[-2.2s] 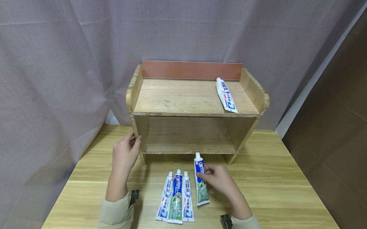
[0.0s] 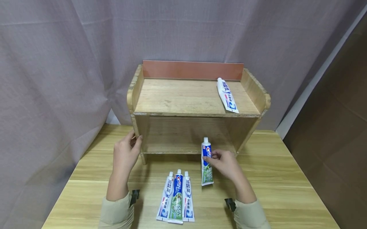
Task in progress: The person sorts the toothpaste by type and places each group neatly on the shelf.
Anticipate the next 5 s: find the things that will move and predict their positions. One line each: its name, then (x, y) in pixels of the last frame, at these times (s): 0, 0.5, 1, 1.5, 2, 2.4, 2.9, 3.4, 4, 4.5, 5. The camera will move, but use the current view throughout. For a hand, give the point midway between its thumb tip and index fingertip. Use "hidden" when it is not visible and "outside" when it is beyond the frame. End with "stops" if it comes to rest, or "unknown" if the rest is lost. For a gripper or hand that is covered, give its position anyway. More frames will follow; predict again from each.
blue and green Crest toothpaste tube: (207, 162) (209, 159) (209, 157) (209, 156) (210, 153) (211, 151) (211, 151) (211, 149) (211, 147) (211, 144) (211, 140)
right hand: (212, 159) (215, 156) (215, 154) (215, 152) (216, 150) (217, 148) (217, 146) (217, 144) (217, 141) (217, 138) (217, 133)

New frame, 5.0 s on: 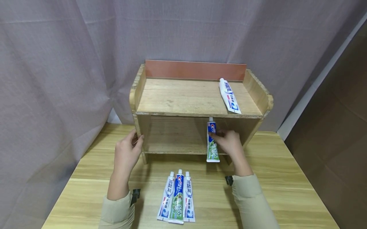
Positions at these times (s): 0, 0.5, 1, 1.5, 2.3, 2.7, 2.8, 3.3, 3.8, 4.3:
blue and green Crest toothpaste tube: (212, 141) (213, 137) (213, 135) stops
right hand: (219, 134) (219, 133) (221, 130) (219, 128) (221, 124) (221, 125) (222, 125) (220, 127) stops

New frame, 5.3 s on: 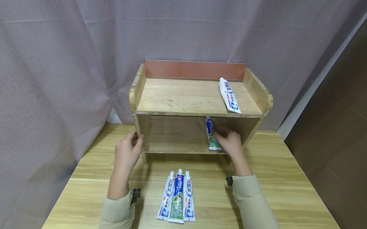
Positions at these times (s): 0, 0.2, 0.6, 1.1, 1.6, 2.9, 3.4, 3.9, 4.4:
right hand: (221, 130) (221, 130) (221, 132) (222, 134) (222, 134) (223, 138) (223, 140) (224, 143) (225, 145)

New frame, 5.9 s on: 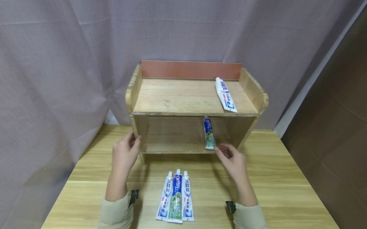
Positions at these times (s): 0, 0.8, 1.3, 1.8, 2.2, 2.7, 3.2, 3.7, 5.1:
right hand: (223, 147) (221, 151) (211, 166) (199, 180) (194, 185) (193, 186) (195, 188) stops

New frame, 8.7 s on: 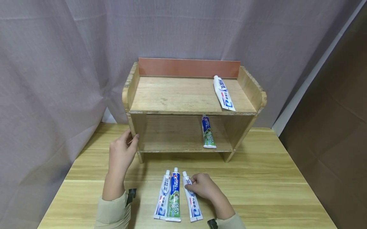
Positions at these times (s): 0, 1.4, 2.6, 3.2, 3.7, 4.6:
white toothpaste tube with blue lettering: (191, 197) (193, 190) (194, 185) (194, 185) (195, 182) (194, 175)
right hand: (195, 187) (195, 179) (197, 175) (198, 175) (198, 173) (198, 167)

